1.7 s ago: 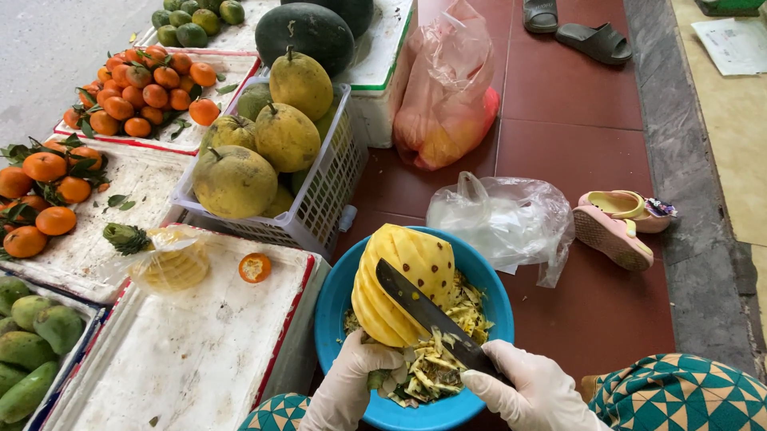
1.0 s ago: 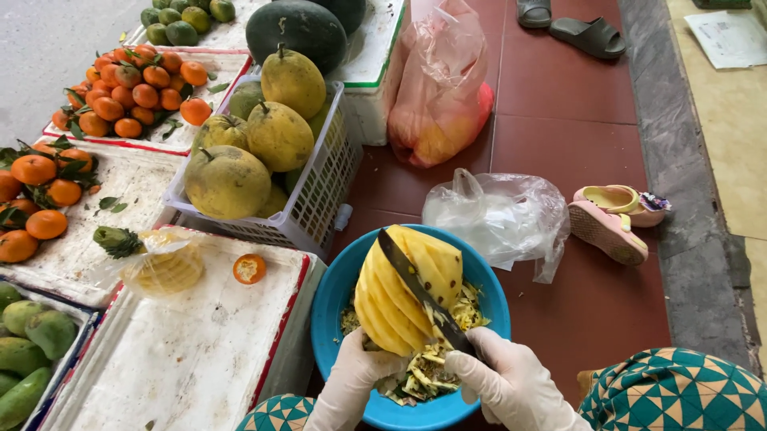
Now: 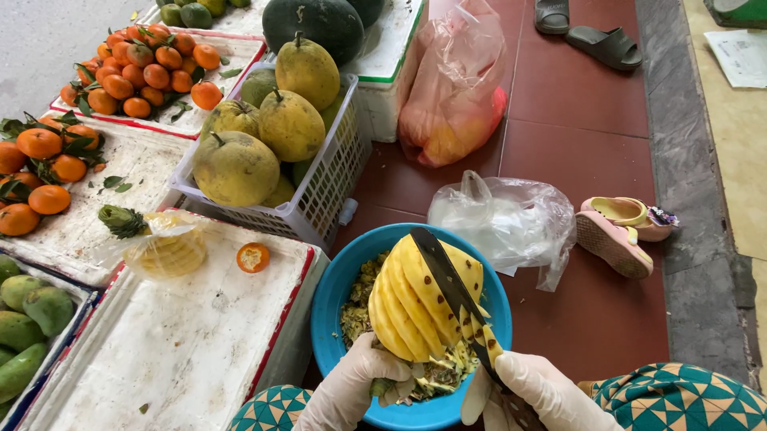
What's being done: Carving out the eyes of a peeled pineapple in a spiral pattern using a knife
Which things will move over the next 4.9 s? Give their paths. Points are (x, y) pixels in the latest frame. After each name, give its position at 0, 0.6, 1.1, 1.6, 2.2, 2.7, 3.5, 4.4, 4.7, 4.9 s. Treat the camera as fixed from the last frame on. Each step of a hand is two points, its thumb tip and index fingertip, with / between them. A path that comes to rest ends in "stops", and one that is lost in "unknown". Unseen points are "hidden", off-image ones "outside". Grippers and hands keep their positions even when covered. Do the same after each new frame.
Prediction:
peeled pineapple: (422, 297) (428, 304) (392, 284) (365, 279) (394, 270) (402, 270) (416, 292) (486, 281) (469, 260) (469, 257)
dark-bladed knife with wooden handle: (470, 318) (467, 312) (503, 296) (478, 323) (533, 362) (525, 355) (586, 273) (522, 249) (517, 250) (532, 248)
left hand: (411, 371)/(420, 367) (409, 379)/(412, 375) (396, 350)/(385, 325) (380, 345)/(372, 334) (405, 348)/(399, 333) (406, 350)/(398, 329) (409, 355)/(391, 322) (466, 371)/(463, 346) (482, 342)/(441, 299) (469, 322)/(433, 299)
right hand: (498, 346)/(469, 412) (487, 322)/(458, 390) (515, 314)/(481, 349) (500, 354)/(491, 319) (580, 399)/(563, 369) (543, 360)/(549, 371) (572, 315)/(516, 310) (499, 215)/(450, 236) (528, 239)/(463, 248) (545, 242)/(480, 259)

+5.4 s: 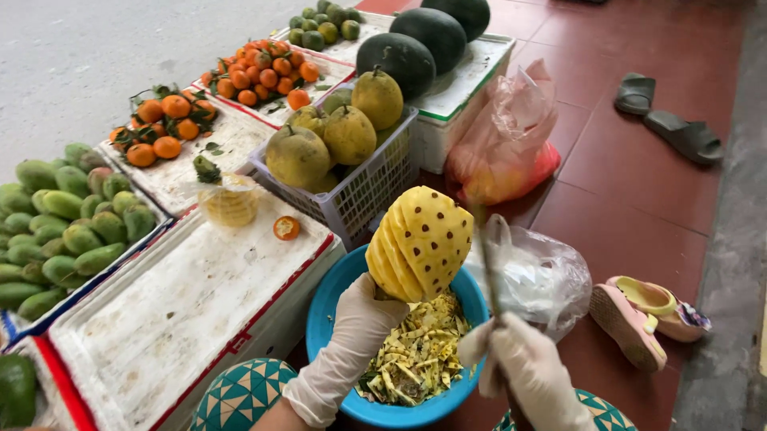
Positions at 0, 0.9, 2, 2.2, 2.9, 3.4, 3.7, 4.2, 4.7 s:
peeled pineapple: (419, 244) (424, 249) (438, 252) (435, 246) (438, 252) (439, 258) (437, 258) (448, 267) (444, 262)
dark-bladed knife with wooden handle: (493, 299) (435, 302) (442, 285) (444, 279) (464, 294) (461, 296) (458, 293) (465, 291) (460, 277)
left hand: (413, 298)/(402, 283) (409, 304)/(408, 281) (402, 299)/(405, 271) (403, 289)/(404, 264) (409, 312)/(417, 282) (409, 313)/(413, 286) (408, 308)/(409, 287) (414, 317)/(417, 293) (411, 307)/(410, 286)
right hand: (499, 322)/(467, 351) (449, 341)/(454, 357) (443, 320)/(445, 348) (445, 314)/(448, 348) (486, 320)/(445, 362) (492, 322)/(461, 340) (474, 320)/(441, 356) (478, 322)/(449, 343) (471, 292)/(434, 349)

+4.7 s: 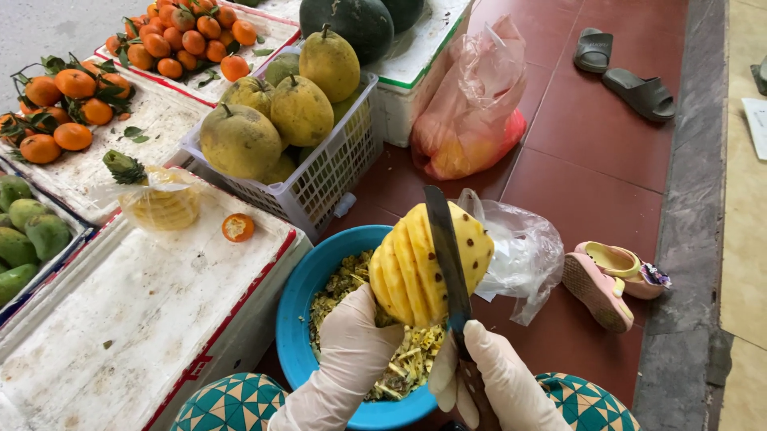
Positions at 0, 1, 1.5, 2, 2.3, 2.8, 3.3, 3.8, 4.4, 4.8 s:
peeled pineapple: (429, 265) (416, 246) (410, 241) (415, 248) (407, 245) (408, 246) (414, 251) (416, 250) (419, 251) (431, 262)
dark-bladed knife with wooden handle: (458, 297) (438, 311) (430, 315) (426, 310) (442, 307) (436, 300) (434, 288) (473, 290) (473, 290) (483, 263)
left hand: (398, 322)/(393, 294) (394, 303)/(392, 274) (388, 294)/(383, 268) (390, 303)/(387, 276) (388, 297)/(379, 265) (392, 295)/(382, 266) (397, 304)/(383, 268) (398, 304)/(391, 264) (394, 302)/(390, 265) (403, 299)/(409, 271)
right hand: (474, 317)/(435, 387) (449, 353)/(447, 368) (443, 358)/(442, 367) (438, 351)/(441, 361) (454, 352)/(447, 348) (447, 344)/(452, 360) (441, 333)/(443, 327) (496, 321)/(456, 378) (497, 322)/(457, 375) (500, 279)/(453, 346)

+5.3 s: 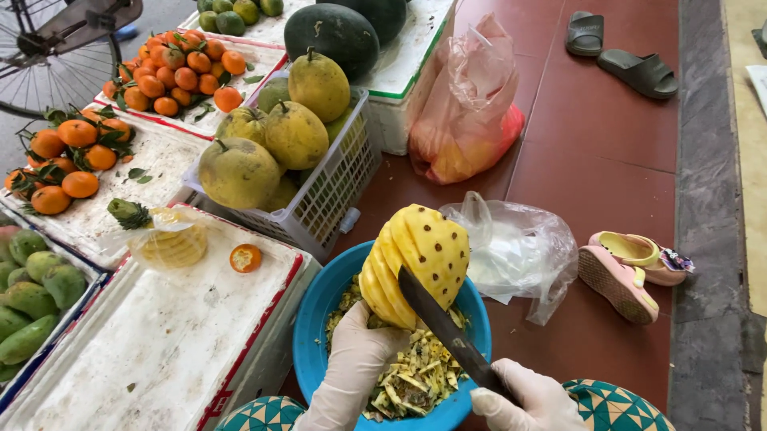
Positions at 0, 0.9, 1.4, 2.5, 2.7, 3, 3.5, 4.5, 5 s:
peeled pineapple: (413, 266) (412, 271) (415, 270) (431, 283) (434, 282) (406, 263) (402, 259) (403, 263) (415, 277)
dark-bladed knife with wooden handle: (453, 339) (449, 330) (445, 313) (462, 300) (466, 299) (469, 314) (432, 342) (428, 333) (452, 327)
left hand: (415, 335)/(397, 301) (410, 338)/(394, 298) (410, 329)/(395, 299) (407, 348)/(407, 306) (411, 344)/(411, 302) (398, 330)/(388, 295) (394, 339)/(390, 315) (401, 334)/(391, 304) (401, 349)/(404, 333)
right hand: (476, 384)/(485, 399) (463, 371)/(468, 393) (459, 362)/(462, 393) (484, 325)/(453, 386) (486, 327)/(450, 385) (487, 362)/(473, 397) (451, 385)/(458, 391) (449, 379)/(453, 400) (480, 364)/(451, 379)

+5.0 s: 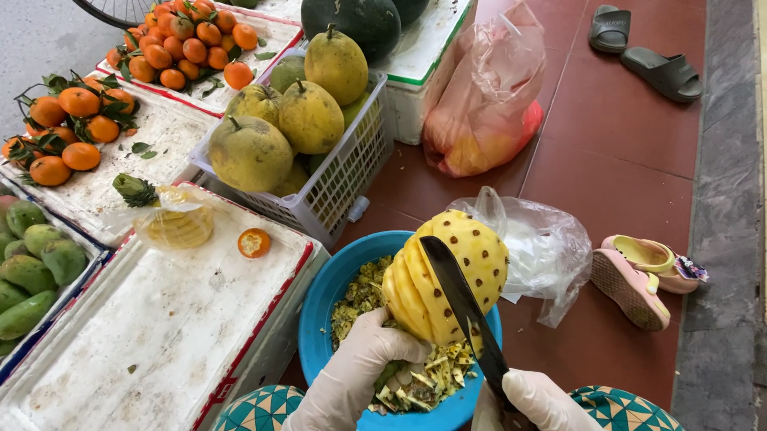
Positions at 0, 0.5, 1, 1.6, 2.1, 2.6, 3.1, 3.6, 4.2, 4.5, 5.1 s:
peeled pineapple: (443, 278) (444, 281) (452, 284) (432, 263) (437, 265) (420, 256) (417, 257) (418, 258) (421, 260) stops
dark-bladed knife with wooden handle: (475, 329) (477, 332) (475, 312) (460, 339) (460, 319) (449, 366) (442, 361) (440, 354) stops
left hand: (428, 353)/(428, 335) (425, 357)/(426, 336) (434, 356)/(432, 320) (425, 334)/(416, 304) (427, 327)/(414, 297) (422, 332)/(412, 309) (420, 329)/(409, 302) (410, 329)/(421, 334) (411, 331)/(425, 334) (412, 331)/(430, 336) (414, 336)/(428, 348)
right hand: (504, 370)/(471, 383) (500, 367)/(464, 383) (504, 346)/(444, 337) (480, 388)/(485, 402) (475, 362)/(476, 395) (467, 410)/(472, 407) (457, 405)/(468, 401) (460, 400)/(465, 389) (459, 400)/(463, 392) (463, 398)/(464, 389) (458, 391)/(472, 397)

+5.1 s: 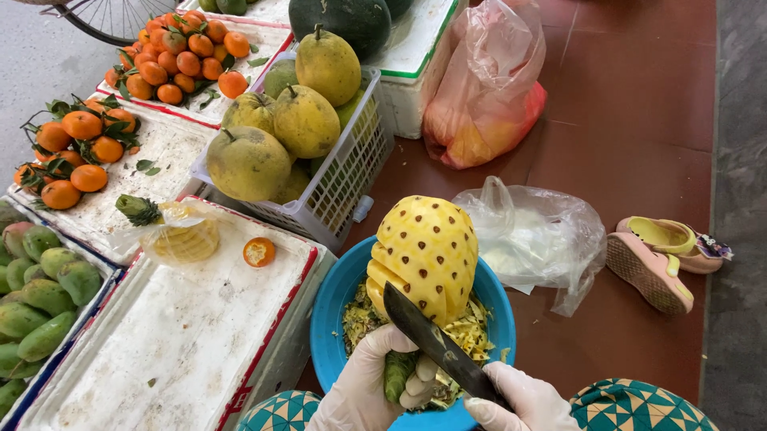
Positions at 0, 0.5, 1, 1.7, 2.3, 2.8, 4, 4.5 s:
peeled pineapple: (422, 262) (423, 263) (419, 265) (433, 272) (444, 272) (436, 266) (452, 278) (437, 268)
dark-bladed knife with wooden handle: (446, 354) (448, 347) (481, 335) (469, 337) (468, 315) (475, 344) (465, 333) hidden
left hand: (416, 339)/(431, 351) (421, 340)/(432, 358) (417, 334)/(440, 346) (424, 346)/(445, 361) (440, 346)/(454, 358) (427, 338)/(446, 348) (449, 366)/(480, 336) (438, 348)/(445, 356)
right hand: (466, 391)/(482, 396) (465, 388)/(468, 381) (505, 373)/(483, 418) (491, 373)/(485, 420) (504, 342)/(477, 358) (498, 391)/(503, 390) (490, 381)/(486, 386) unknown

